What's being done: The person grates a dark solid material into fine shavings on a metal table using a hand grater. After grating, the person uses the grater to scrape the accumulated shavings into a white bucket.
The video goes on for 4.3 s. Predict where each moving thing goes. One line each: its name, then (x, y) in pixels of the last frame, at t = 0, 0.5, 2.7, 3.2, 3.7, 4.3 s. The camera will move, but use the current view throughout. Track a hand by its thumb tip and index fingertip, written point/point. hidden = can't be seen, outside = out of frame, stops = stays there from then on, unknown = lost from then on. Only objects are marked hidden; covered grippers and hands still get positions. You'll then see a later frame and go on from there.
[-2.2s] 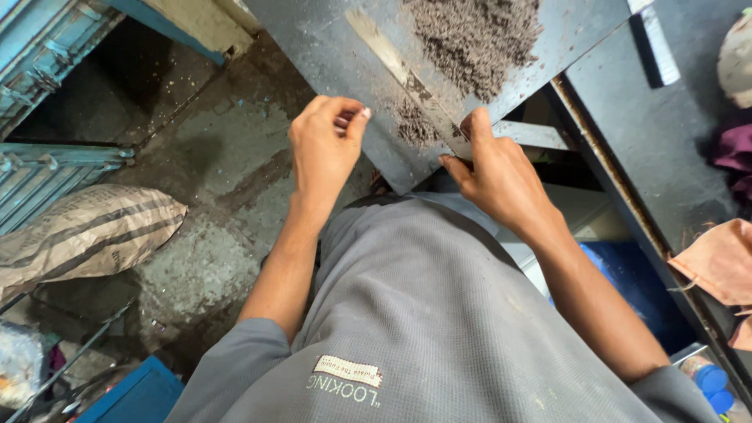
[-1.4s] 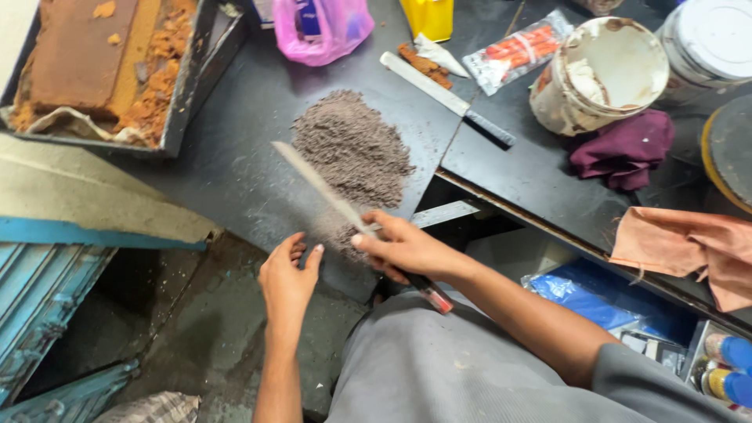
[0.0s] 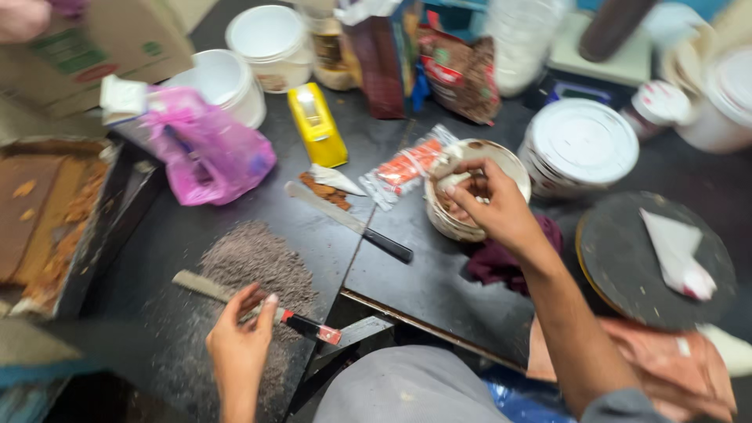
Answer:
small white bucket with handle: hidden hidden hidden hidden (541, 196) (194, 331)
round white bucket lid: hidden hidden hidden hidden (514, 183) (171, 340)
left hand: (272, 297)/(253, 283) (153, 341)/(130, 336) (197, 335)/(177, 339) (213, 303)/(189, 299) (311, 264)/(308, 249) (151, 393)/(174, 363)
right hand: (451, 191)/(455, 170) (309, 199)/(314, 180) (618, 162)/(650, 159) unknown

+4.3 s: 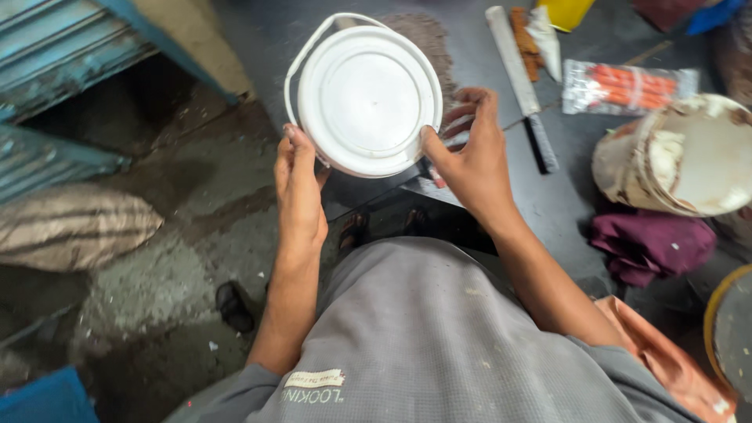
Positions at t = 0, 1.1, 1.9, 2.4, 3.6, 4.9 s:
serrated knife with red and black handle: (436, 176) (436, 176) (436, 176) (363, 120) (392, 122) (312, 212)
small white bucket with handle: (364, 108) (321, 151) (227, 176) (222, 171) (234, 172) (315, 198)
round white bucket lid: (370, 101) (377, 113) (542, 117) (539, 128) stops
left hand: (295, 133)/(315, 120) (257, 157)/(274, 158) (191, 195)/(163, 173) (205, 231)/(155, 195) (201, 185)/(198, 193) (292, 194)/(292, 209)
right hand: (425, 131)/(453, 101) (405, 119)/(405, 111) (537, 140)/(567, 117) (412, 164)/(414, 136) (431, 152)/(437, 137) (361, 236)/(365, 218)

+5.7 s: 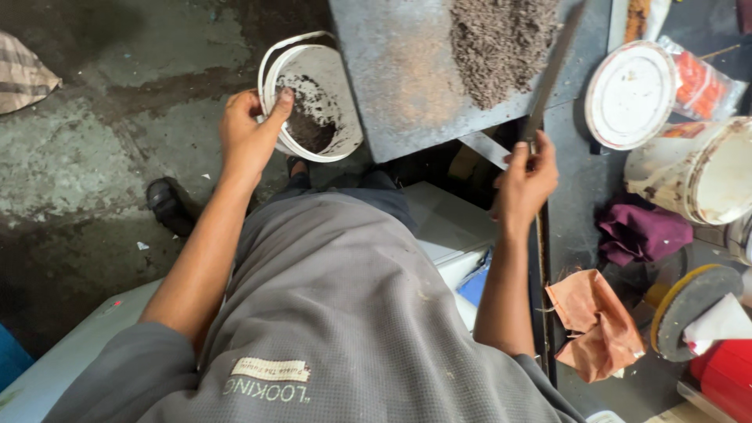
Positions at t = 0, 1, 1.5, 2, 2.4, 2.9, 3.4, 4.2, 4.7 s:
serrated knife with red and black handle: (539, 108) (476, 145) (434, 136) (431, 147) (393, 148) (362, 142) (443, 132) (420, 107) (391, 118)
small white bucket with handle: (313, 102) (312, 99) (310, 91) (306, 94) (296, 90) (288, 83) (292, 85) (298, 81) (297, 80)
pile of dark chocolate shavings: (503, 47) (439, 36) (426, 36) (412, 35) (397, 34) (408, 29) (432, 20) (434, 22) (441, 8)
left hand: (291, 96)/(277, 108) (290, 98)/(275, 108) (289, 95)/(276, 110) (284, 95)/(279, 113) (284, 100)/(272, 112) (265, 87)/(268, 117) (271, 90)/(271, 116) stops
right hand: (523, 144)/(537, 129) (458, 196)/(468, 179) (423, 183)/(433, 165) (419, 200)/(429, 181) (384, 203)/(393, 183) (367, 196)/(375, 176) (433, 192)/(444, 173) (415, 169)/(421, 151) (404, 178)/(408, 158)

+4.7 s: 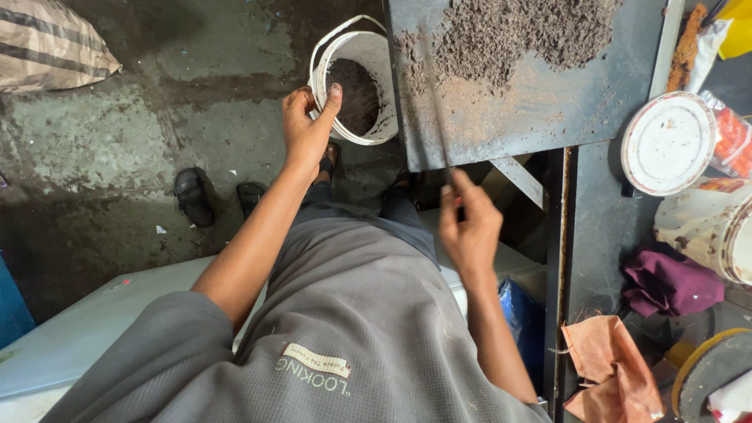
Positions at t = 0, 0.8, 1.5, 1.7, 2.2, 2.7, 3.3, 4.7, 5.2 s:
serrated knife with red and black handle: (442, 132) (419, 142) (484, 155) (459, 155) (452, 142) (468, 150) (414, 134) (429, 134) (530, 95)
pile of dark chocolate shavings: (517, 35) (525, 26) (539, 24) (532, 26) (528, 29) (524, 22) (518, 23) (546, 32) (547, 21)
left hand: (339, 92)/(330, 103) (333, 92)/(328, 109) (335, 94)/(331, 118) (336, 95)/(332, 121) (335, 95)/(329, 120) (338, 97)/(333, 124) (332, 94)/(328, 120) stops
right hand: (451, 186)/(457, 168) (441, 192)/(442, 171) (481, 200)/(490, 183) (461, 202)/(469, 185) (457, 193)/(465, 176) (471, 200)/(480, 184) (433, 185)/(438, 166) (453, 180)/(454, 164) (535, 152)/(540, 135)

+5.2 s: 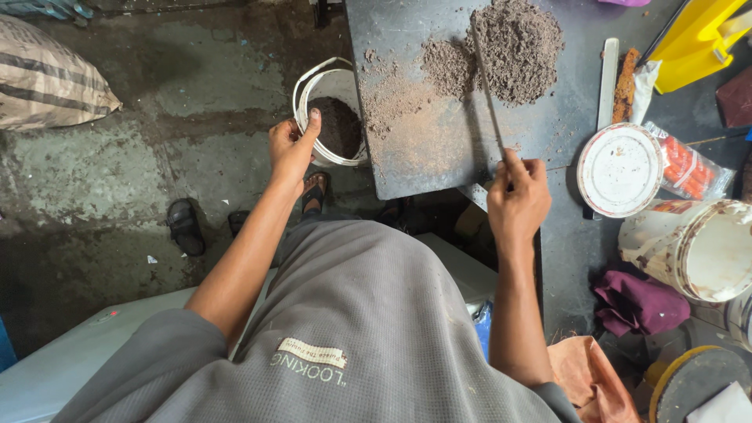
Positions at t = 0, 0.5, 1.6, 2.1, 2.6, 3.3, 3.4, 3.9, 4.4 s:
serrated knife with red and black handle: (493, 115) (446, 147) (393, 151) (402, 145) (542, 74) (572, 65) (565, 74) (510, 98) (540, 107)
pile of dark chocolate shavings: (503, 53) (501, 63) (490, 72) (490, 70) (504, 36) (497, 35) (497, 35) (487, 42) (475, 47)
right hand: (502, 165)/(505, 151) (461, 191)/(465, 176) (410, 197)/(414, 181) (424, 190)/(426, 175) (545, 116)/(551, 103) (572, 110)/(579, 97) (567, 106)/(574, 93) (525, 131)/(528, 118) (537, 144)/(544, 133)

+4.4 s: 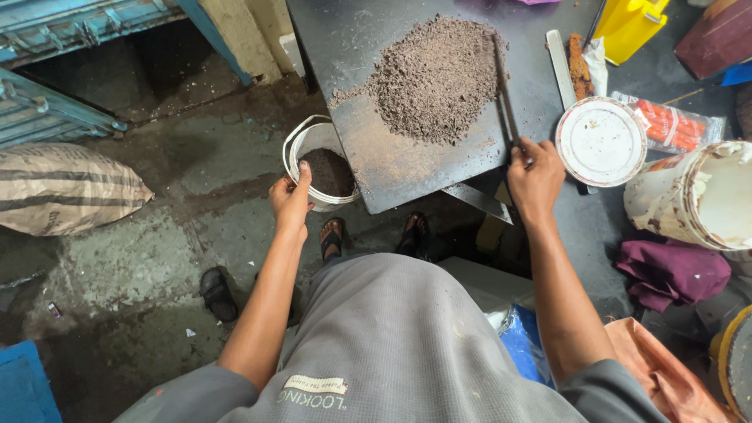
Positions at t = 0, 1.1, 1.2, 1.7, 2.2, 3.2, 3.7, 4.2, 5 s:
serrated knife with red and black handle: (510, 115) (528, 89) (523, 80) (478, 91) (460, 98) (471, 123) (480, 150) (425, 151) (472, 176)
small white bucket with handle: (323, 165) (319, 168) (318, 168) (318, 168) (321, 169) (323, 173) (325, 174) (326, 171) (337, 175)
pile of dark chocolate shavings: (435, 80) (423, 87) (424, 88) (419, 94) (417, 97) (400, 109) (407, 109) (384, 115) (395, 125)
left hand: (305, 164)/(308, 183) (299, 167)/(302, 186) (299, 168)/(301, 188) (297, 169)/(301, 187) (301, 168)/(303, 189) (306, 172)/(306, 192) (306, 174)/(306, 193) (309, 171)/(311, 190) (320, 172)/(317, 192)
right hand: (517, 149)/(521, 137) (538, 121)/(543, 111) (535, 116)/(538, 106) (497, 117)/(498, 106) (477, 128)/(477, 117) (488, 161)/(491, 151) (487, 188)/(489, 180) (435, 185)/(438, 174) (470, 209)/(476, 200)

